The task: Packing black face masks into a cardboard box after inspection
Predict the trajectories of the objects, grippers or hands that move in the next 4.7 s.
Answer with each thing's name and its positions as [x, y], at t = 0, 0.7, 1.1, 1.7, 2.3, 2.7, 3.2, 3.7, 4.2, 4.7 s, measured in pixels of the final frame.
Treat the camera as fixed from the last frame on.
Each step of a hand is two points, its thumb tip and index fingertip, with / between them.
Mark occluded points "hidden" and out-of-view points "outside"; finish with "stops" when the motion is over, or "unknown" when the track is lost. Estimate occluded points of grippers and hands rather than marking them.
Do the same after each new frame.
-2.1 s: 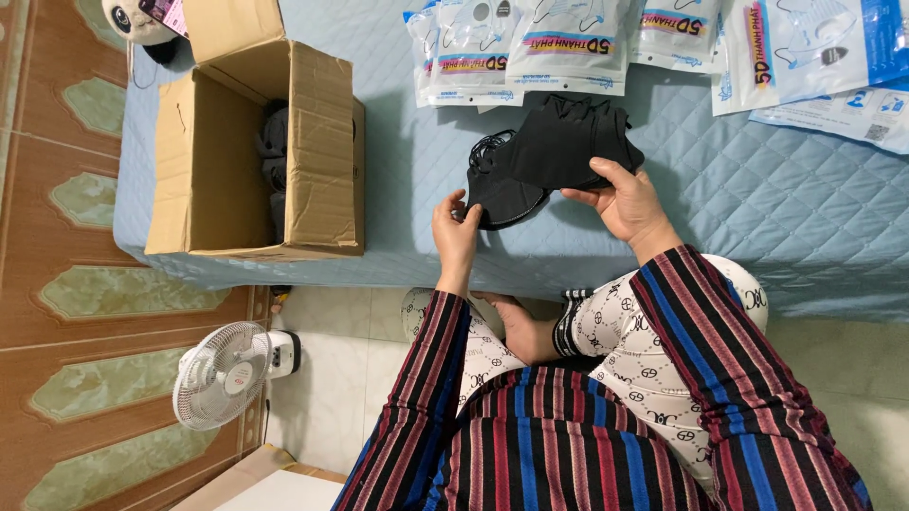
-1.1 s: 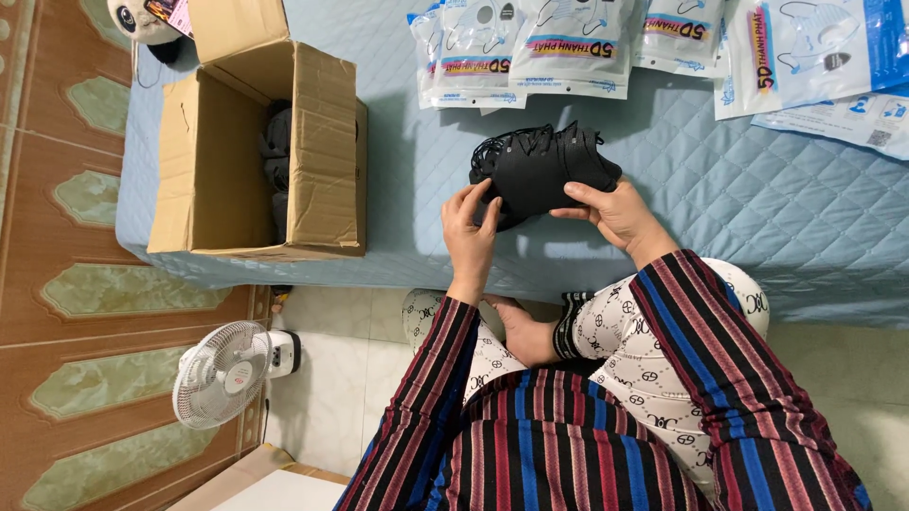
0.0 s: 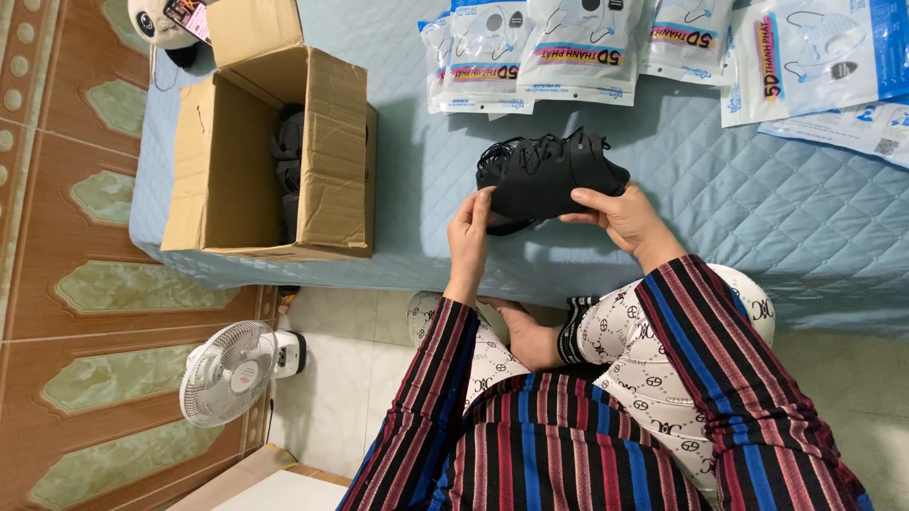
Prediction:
stack of black face masks: [554, 177] [554, 175] [559, 174] [560, 175] [600, 145] [565, 174] [578, 162] [599, 147] [561, 177] [556, 180]
left hand: [483, 193]/[492, 187] [492, 197]/[490, 189] [492, 196]/[490, 192] [506, 205]/[497, 191] [477, 214]/[470, 202] [486, 197]/[486, 183] [490, 199]/[486, 188] [475, 214]/[459, 198] [509, 201]/[499, 184] [505, 205]/[495, 185]
right hand: [571, 195]/[575, 177] [577, 195]/[577, 185] [581, 186]/[580, 177] [582, 191]/[583, 180] [617, 164]/[627, 156] [582, 186]/[585, 171] [623, 149]/[589, 159] [627, 152]/[618, 146] [584, 190]/[583, 178] [574, 193]/[574, 178]

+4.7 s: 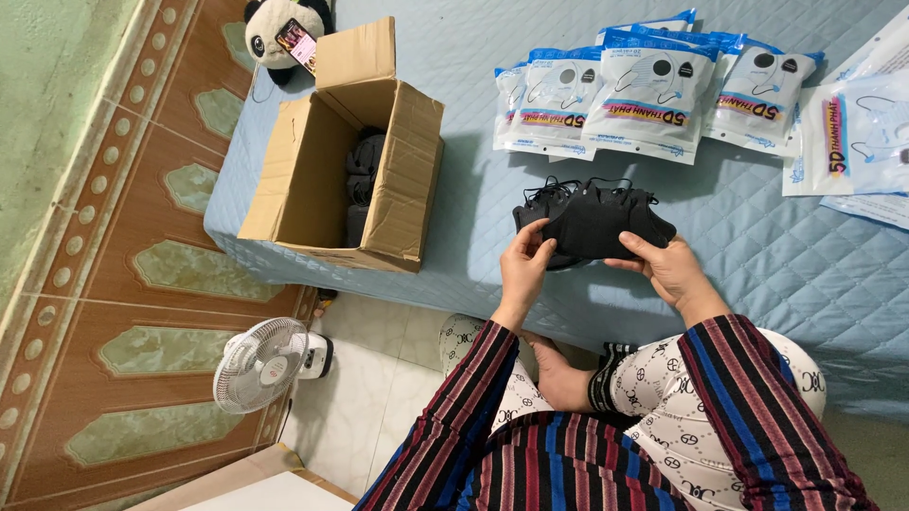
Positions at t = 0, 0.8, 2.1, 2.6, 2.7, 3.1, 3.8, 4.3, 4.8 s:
stack of black face masks: [606, 224] [616, 220] [606, 221] [614, 218] [637, 211] [643, 206] [607, 218] [605, 221] [613, 214]
left hand: [554, 241]/[547, 221] [523, 229]/[518, 226] [557, 239]/[552, 219] [540, 229]/[537, 222] [527, 226]/[524, 220] [527, 239]/[520, 230] [564, 236]/[546, 207] [556, 236]/[552, 223] [527, 228]/[523, 223]
right hand: [622, 239]/[624, 225] [625, 235]/[630, 221] [622, 242]/[622, 229] [630, 233]/[634, 222] [635, 225]/[640, 214] [674, 202]/[649, 202] [631, 229]/[618, 222] [624, 232]/[616, 223] [638, 230]/[635, 224]

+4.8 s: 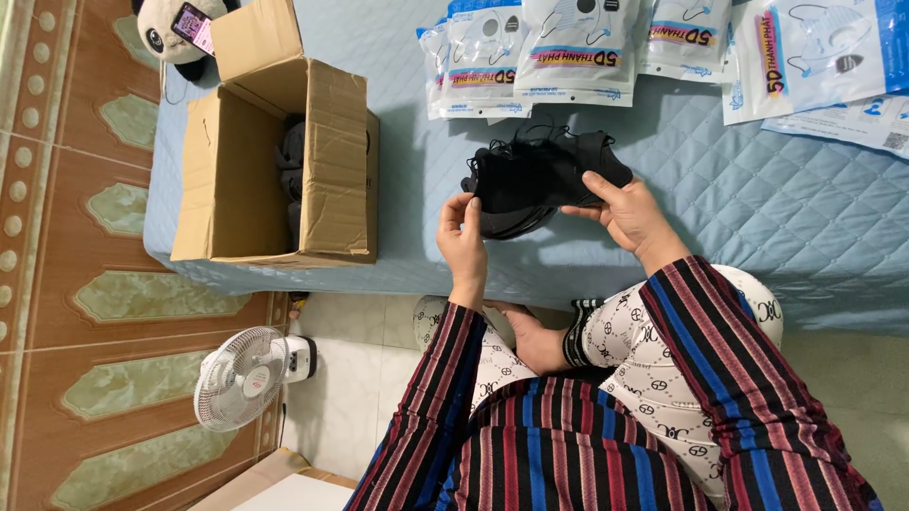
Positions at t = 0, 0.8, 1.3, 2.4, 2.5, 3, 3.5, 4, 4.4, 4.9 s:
stack of black face masks: [561, 170] [555, 179] [560, 174] [544, 189] [544, 190] [542, 187] [575, 160] [545, 199] [557, 184] [559, 182]
left hand: [474, 200]/[470, 196] [480, 202]/[477, 192] [483, 200]/[479, 190] [485, 203]/[487, 186] [483, 204]/[486, 186] [488, 202]/[479, 197] [469, 215]/[451, 209] [495, 200]/[489, 187] [471, 198]/[467, 191] [485, 219]/[464, 203]
right hand: [590, 183]/[587, 176] [580, 190]/[580, 181] [592, 166]/[575, 170] [562, 202]/[556, 189] [562, 202]/[556, 189] [566, 188]/[559, 186] [593, 164]/[586, 161] [557, 202]/[550, 196] [591, 166]/[572, 180] [585, 169]/[577, 184]

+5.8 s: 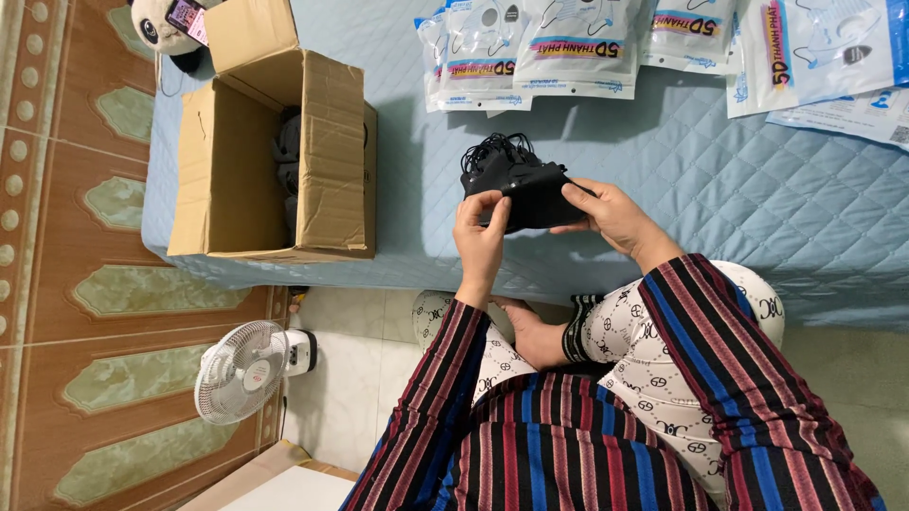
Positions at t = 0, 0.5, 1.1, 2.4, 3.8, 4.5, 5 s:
stack of black face masks: [537, 196] [560, 172] [504, 190] [519, 210] [504, 209] stops
empty blue and white mask bag: [822, 44] [822, 44] [822, 44] [822, 44] [842, 27] [784, 127] [762, 117]
left hand: [507, 199]/[502, 196] [460, 194]/[456, 193] [445, 196]/[450, 195] [481, 215]/[440, 176] [495, 206]/[492, 202] [492, 204]/[492, 194] [500, 208]/[491, 196]
right hand: [561, 187]/[547, 184] [602, 162]/[596, 156] [535, 191]/[538, 169] [522, 212]/[530, 193] [724, 90]/[761, 80] [719, 153]/[739, 159] [713, 160]/[720, 171]

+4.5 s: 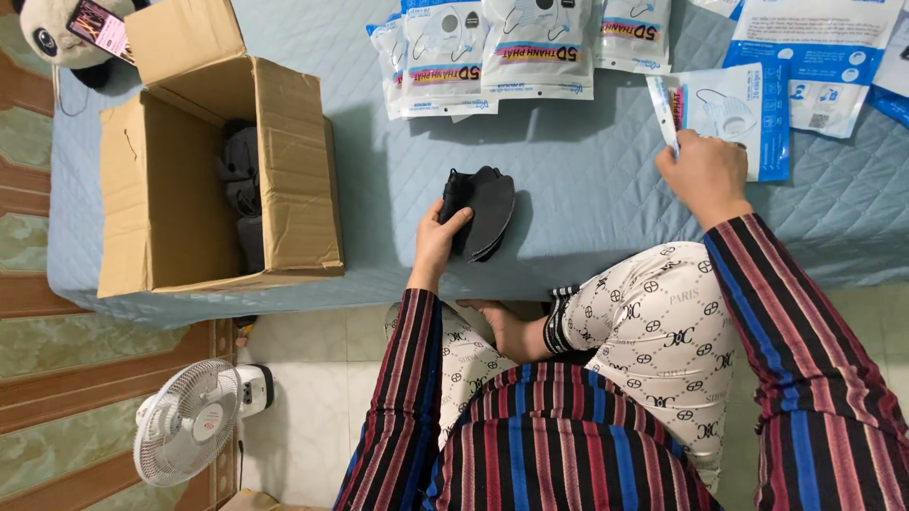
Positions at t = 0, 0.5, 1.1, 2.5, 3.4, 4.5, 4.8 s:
stack of black face masks: [479, 213] [478, 217] [487, 228] [522, 211] [528, 229] [518, 225] [526, 239]
empty blue and white mask bag: [721, 122] [702, 113] [608, 161] [594, 164] [585, 173] [579, 179] [587, 175]
left hand: [469, 210]/[466, 200] [476, 214]/[465, 203] [481, 225]/[467, 211] [516, 208]/[496, 183] [532, 219]/[519, 189] [516, 209]/[506, 185] [539, 215]/[532, 194]
right hand: [671, 148]/[687, 152] [666, 154]/[671, 164] [585, 216]/[596, 212] [557, 209]/[568, 212] [548, 216]/[562, 223] [552, 220]/[560, 224] [540, 227]/[552, 228]

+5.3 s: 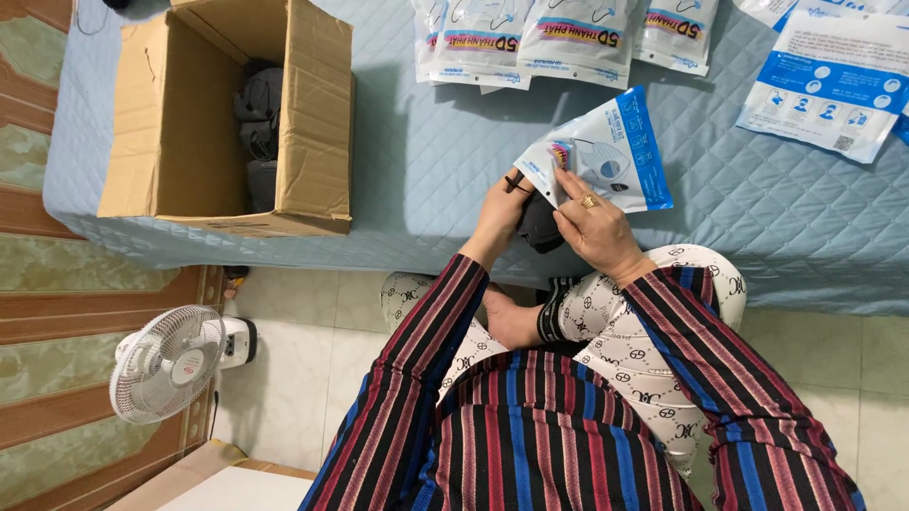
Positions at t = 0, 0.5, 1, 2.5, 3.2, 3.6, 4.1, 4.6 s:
stack of black face masks: [541, 217] [546, 204] [557, 186] [556, 182] [550, 183] [531, 176] [536, 189] [518, 180]
empty blue and white mask bag: [598, 159] [616, 148] [623, 158] [647, 155] [612, 133] [645, 116] [634, 89] [629, 128]
left hand: [553, 166]/[534, 159] [545, 206]/[544, 179] [545, 192]/[544, 161] [533, 188]/[525, 151] [546, 196]/[533, 173] [516, 200]/[517, 152] [528, 216]/[535, 159] [521, 188]/[504, 171]
right hand: [550, 210]/[558, 213] [562, 198]/[573, 198] [588, 185]/[595, 192] [599, 182]/[608, 189] [604, 181]/[610, 189] [643, 160]/[648, 168] [581, 125]/[587, 126] [601, 174]/[607, 152]

